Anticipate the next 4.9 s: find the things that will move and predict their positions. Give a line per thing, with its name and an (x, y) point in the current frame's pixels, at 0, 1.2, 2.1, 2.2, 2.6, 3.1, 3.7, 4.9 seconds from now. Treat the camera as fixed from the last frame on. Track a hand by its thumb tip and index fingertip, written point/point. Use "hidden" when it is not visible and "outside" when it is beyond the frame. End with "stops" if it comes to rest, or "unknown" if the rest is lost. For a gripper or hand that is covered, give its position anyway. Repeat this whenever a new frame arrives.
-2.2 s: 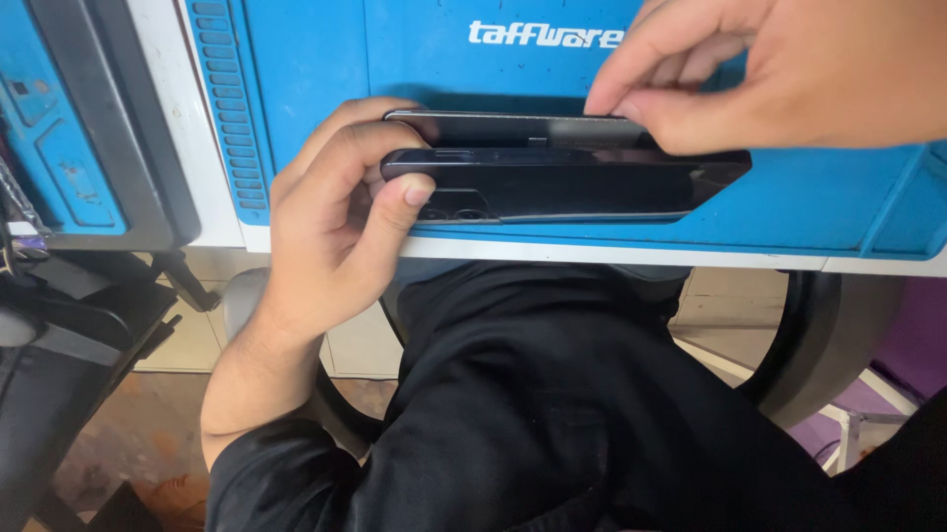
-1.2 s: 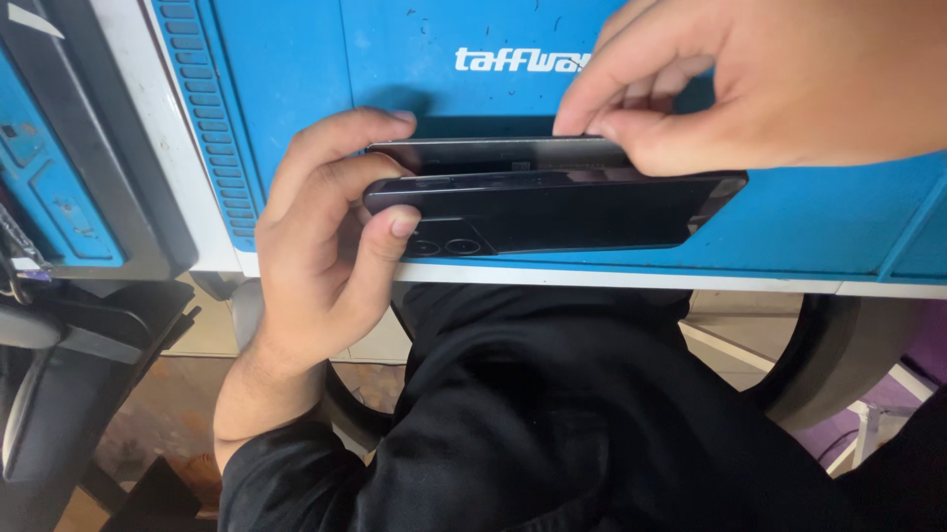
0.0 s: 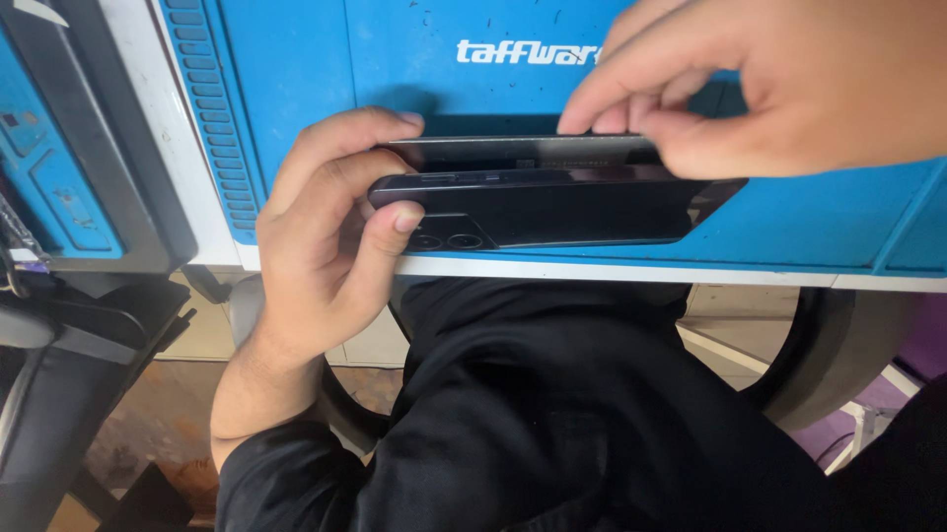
right hand: (629, 125)/(567, 114) (618, 101)/(599, 102) (625, 144)/(574, 128) (632, 144)/(599, 128) (608, 137)/(586, 136) (619, 143)/(593, 136) (613, 143)/(584, 136) (619, 148)/(582, 134)

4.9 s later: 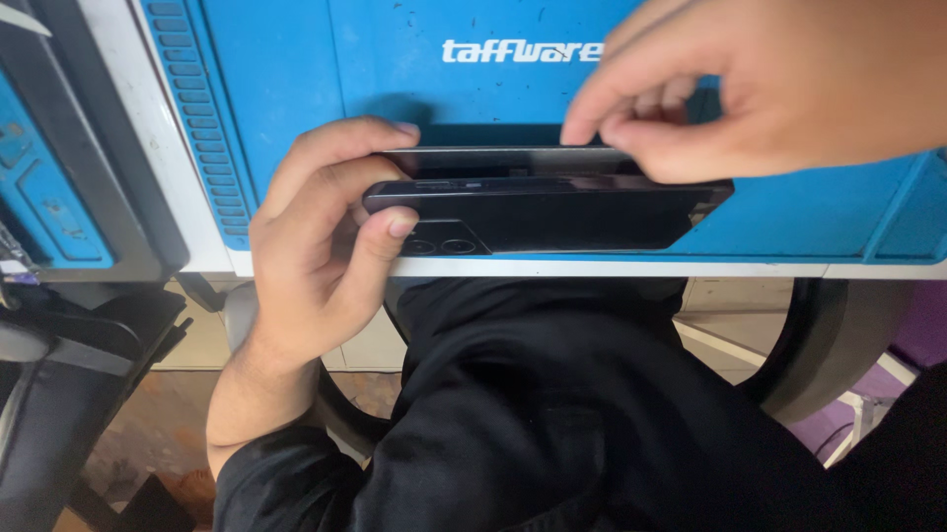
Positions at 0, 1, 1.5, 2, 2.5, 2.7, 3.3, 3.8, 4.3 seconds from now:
right hand: (609, 147)/(573, 134) (644, 142)/(611, 132) (617, 119)/(646, 117) (616, 149)/(594, 140) (632, 160)/(596, 150) (619, 165)/(597, 151) (614, 151)/(589, 137) (619, 150)/(589, 139) (631, 135)/(587, 126)

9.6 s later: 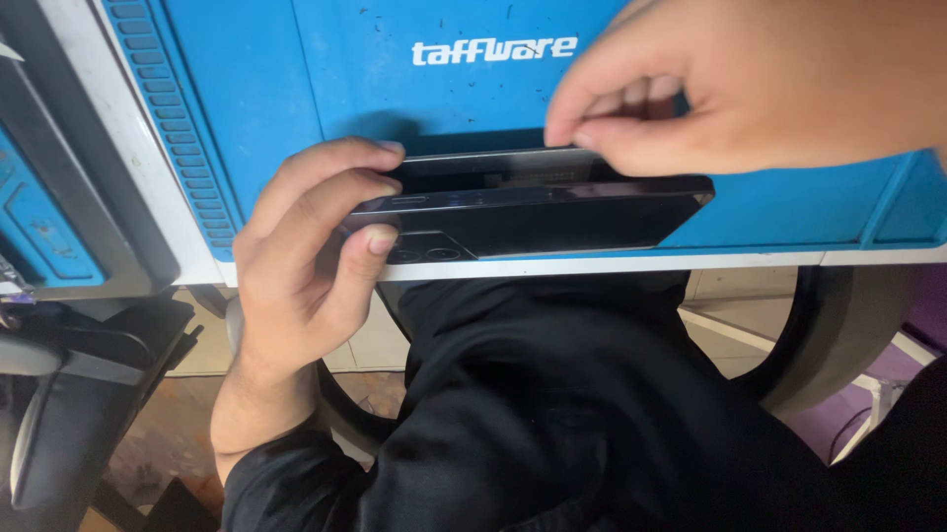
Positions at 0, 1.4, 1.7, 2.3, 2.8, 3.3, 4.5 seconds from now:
right hand: (587, 154)/(568, 139) (588, 125)/(586, 106) (569, 151)/(577, 145) (622, 145)/(597, 127) (605, 154)/(603, 149) (622, 155)/(592, 136) (602, 152)/(583, 136)

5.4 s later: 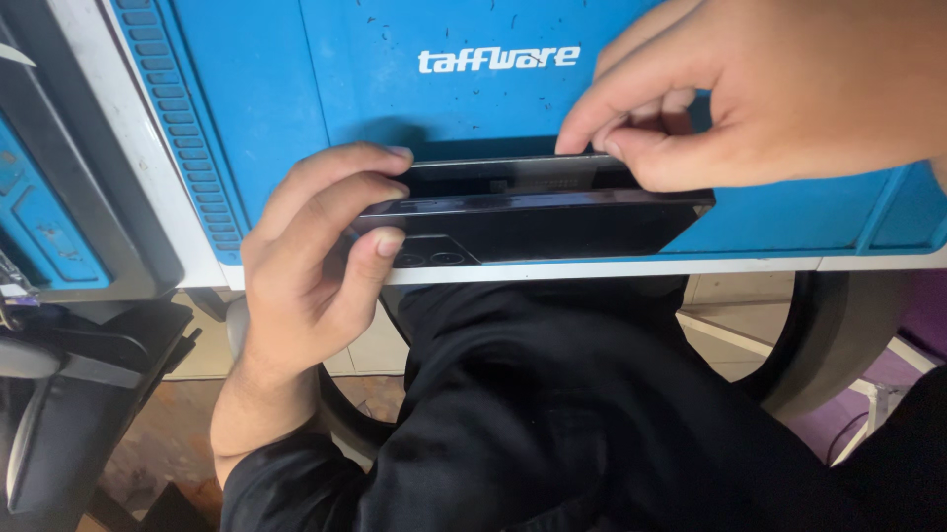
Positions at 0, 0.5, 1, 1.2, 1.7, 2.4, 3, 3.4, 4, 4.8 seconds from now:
left hand: (403, 220)/(393, 184) (402, 222)/(392, 185) (399, 221)/(389, 185) (396, 221)/(386, 190) (397, 222)/(389, 187) (396, 222)/(388, 186) (398, 221)/(391, 186) (397, 222)/(392, 190) (399, 231)/(395, 200) (399, 239)/(393, 207)
right hand: (597, 156)/(566, 142) (637, 107)/(584, 125) (587, 101)/(606, 101) (609, 122)/(627, 114) (613, 100)/(652, 107) (621, 151)/(589, 134) (618, 154)/(589, 140) (621, 161)/(594, 147) (623, 162)/(584, 151) (609, 132)/(625, 126)

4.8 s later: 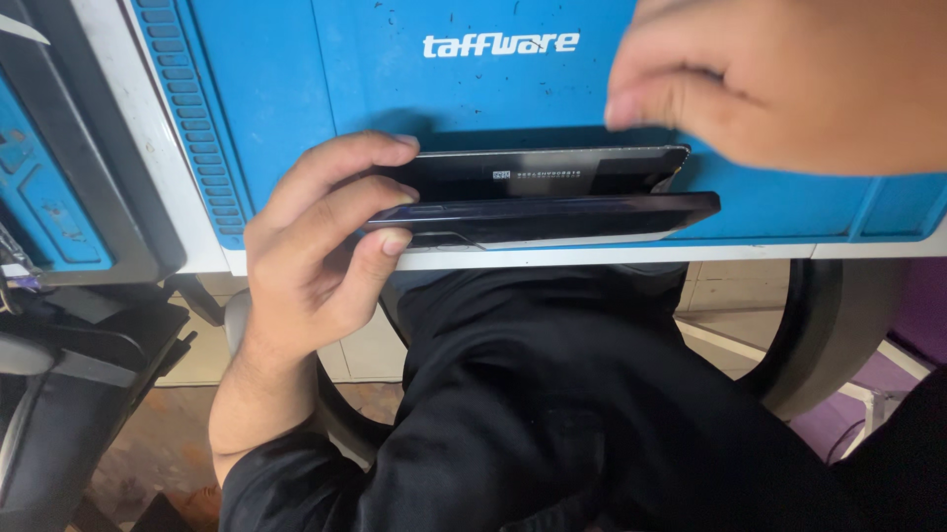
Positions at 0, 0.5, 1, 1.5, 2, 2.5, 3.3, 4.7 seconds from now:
right hand: (616, 122)/(630, 117) (601, 145)/(581, 125) (628, 147)/(589, 122) (608, 151)/(561, 109) (627, 137)/(603, 99) (597, 147)/(569, 104) (619, 133)/(586, 106) (623, 81)/(637, 73)

